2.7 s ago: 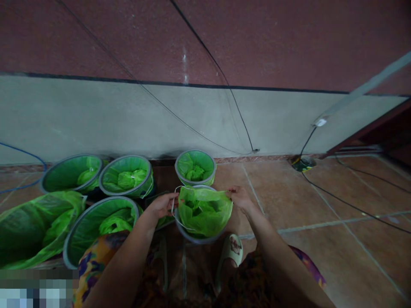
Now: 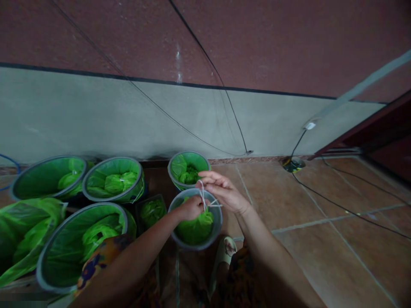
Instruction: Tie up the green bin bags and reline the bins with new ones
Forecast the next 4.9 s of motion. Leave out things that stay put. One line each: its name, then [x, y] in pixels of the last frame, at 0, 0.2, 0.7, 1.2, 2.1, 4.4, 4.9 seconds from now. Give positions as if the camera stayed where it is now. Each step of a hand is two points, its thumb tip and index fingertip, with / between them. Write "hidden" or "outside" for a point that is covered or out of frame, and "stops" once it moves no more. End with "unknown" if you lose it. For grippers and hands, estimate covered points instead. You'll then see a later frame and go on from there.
left hand: [208, 207]/[206, 211] [209, 211]/[208, 216] [200, 195]/[200, 200] [200, 199]/[206, 199] [187, 196]/[187, 200] [195, 200]/[195, 202] [191, 203]/[191, 199]
right hand: [207, 188]/[200, 176] [211, 176]/[209, 167] [203, 213]/[205, 218] [199, 198]/[198, 198] [212, 198]/[208, 201] [204, 200]/[204, 204] [199, 214]/[194, 206]

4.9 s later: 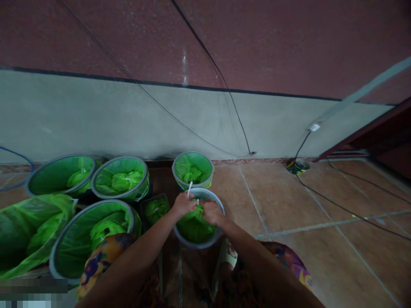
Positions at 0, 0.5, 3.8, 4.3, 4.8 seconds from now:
filled green bin bag with white drawstring: [196, 225] [200, 220] [155, 168] stops
left hand: [194, 202]/[194, 198] [202, 205]/[207, 199] [169, 186]/[174, 183] [162, 214]/[155, 206] [157, 222]/[160, 215]
right hand: [202, 213]/[198, 205] [206, 188]/[205, 190] unknown

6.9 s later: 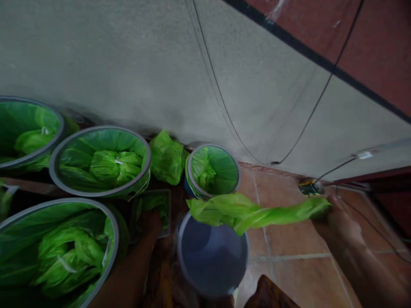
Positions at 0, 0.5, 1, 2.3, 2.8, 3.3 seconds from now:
empty green bin bag: [254, 213] [261, 220] [330, 269] hidden outside hidden
right hand: [329, 198]/[339, 201] [358, 203]/[355, 215] outside outside outside outside

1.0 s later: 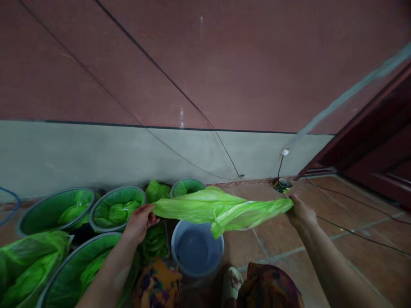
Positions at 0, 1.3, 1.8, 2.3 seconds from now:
empty green bin bag: [220, 210] [200, 267] [193, 250] [194, 260]
left hand: [159, 205]/[155, 210] [132, 243]/[137, 238] [13, 278]/outside [57, 259]/[44, 267]
right hand: [288, 193]/[290, 198] [238, 226]/[230, 222] [285, 225]/[290, 225] [285, 222]/[285, 225]

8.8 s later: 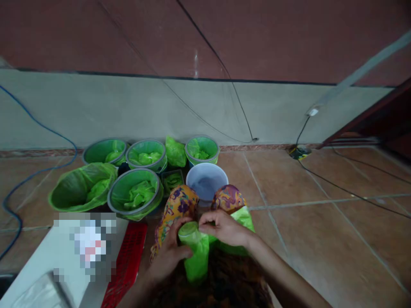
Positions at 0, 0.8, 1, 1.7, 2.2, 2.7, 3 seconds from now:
empty green bin bag: [204, 249] [215, 246] [215, 247] [216, 249] [217, 249] [218, 248] [218, 252]
right hand: [199, 229]/[200, 233] [215, 222]/[216, 228] [214, 221]/[216, 227] [217, 235]/[223, 234] [219, 231]/[224, 235] [227, 240]/[221, 230] [234, 244]/[235, 244]

